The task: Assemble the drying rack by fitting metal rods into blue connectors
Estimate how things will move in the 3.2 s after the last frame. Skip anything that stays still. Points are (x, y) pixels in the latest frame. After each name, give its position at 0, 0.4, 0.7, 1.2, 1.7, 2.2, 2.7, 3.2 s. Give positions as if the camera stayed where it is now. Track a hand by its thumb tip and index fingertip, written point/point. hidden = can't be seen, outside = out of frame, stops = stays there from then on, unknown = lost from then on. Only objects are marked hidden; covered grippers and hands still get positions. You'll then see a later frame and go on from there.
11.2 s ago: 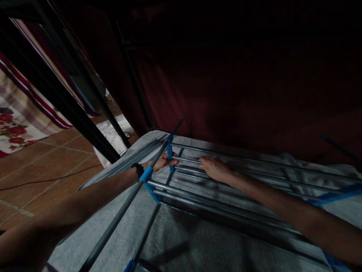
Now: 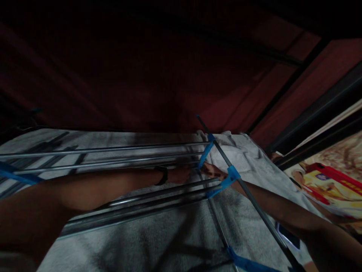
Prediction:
metal drying rack with blue connectors: hidden (133, 180) (123, 196) (107, 200) (114, 203) (111, 203) (109, 205) (112, 201)

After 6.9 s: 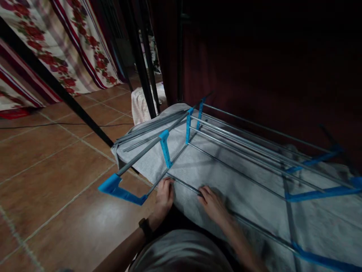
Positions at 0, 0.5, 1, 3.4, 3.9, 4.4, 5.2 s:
metal drying rack with blue connectors: (235, 155) (234, 154) (233, 155) (236, 145) (241, 142) (231, 141) (233, 144)
grey metal rod: (218, 205) (219, 200) (218, 201) (211, 189) (215, 190) stops
left hand: (172, 187)/(175, 183) (168, 170)/(170, 164) (169, 170)/(172, 167) unknown
right hand: (200, 196)/(198, 191) (207, 193)/(199, 187) (203, 191)/(199, 187) (303, 241)/(297, 237) (295, 219)/(300, 211) (287, 199)/(290, 190) (287, 197)/(291, 187)

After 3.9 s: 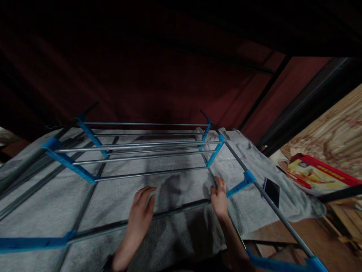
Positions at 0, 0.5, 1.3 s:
left hand: (153, 198)/(156, 191) (199, 169)/(202, 168) (197, 169)/(205, 165)
right hand: (215, 188)/(215, 179) (209, 173)/(209, 164) (209, 172)/(208, 163)

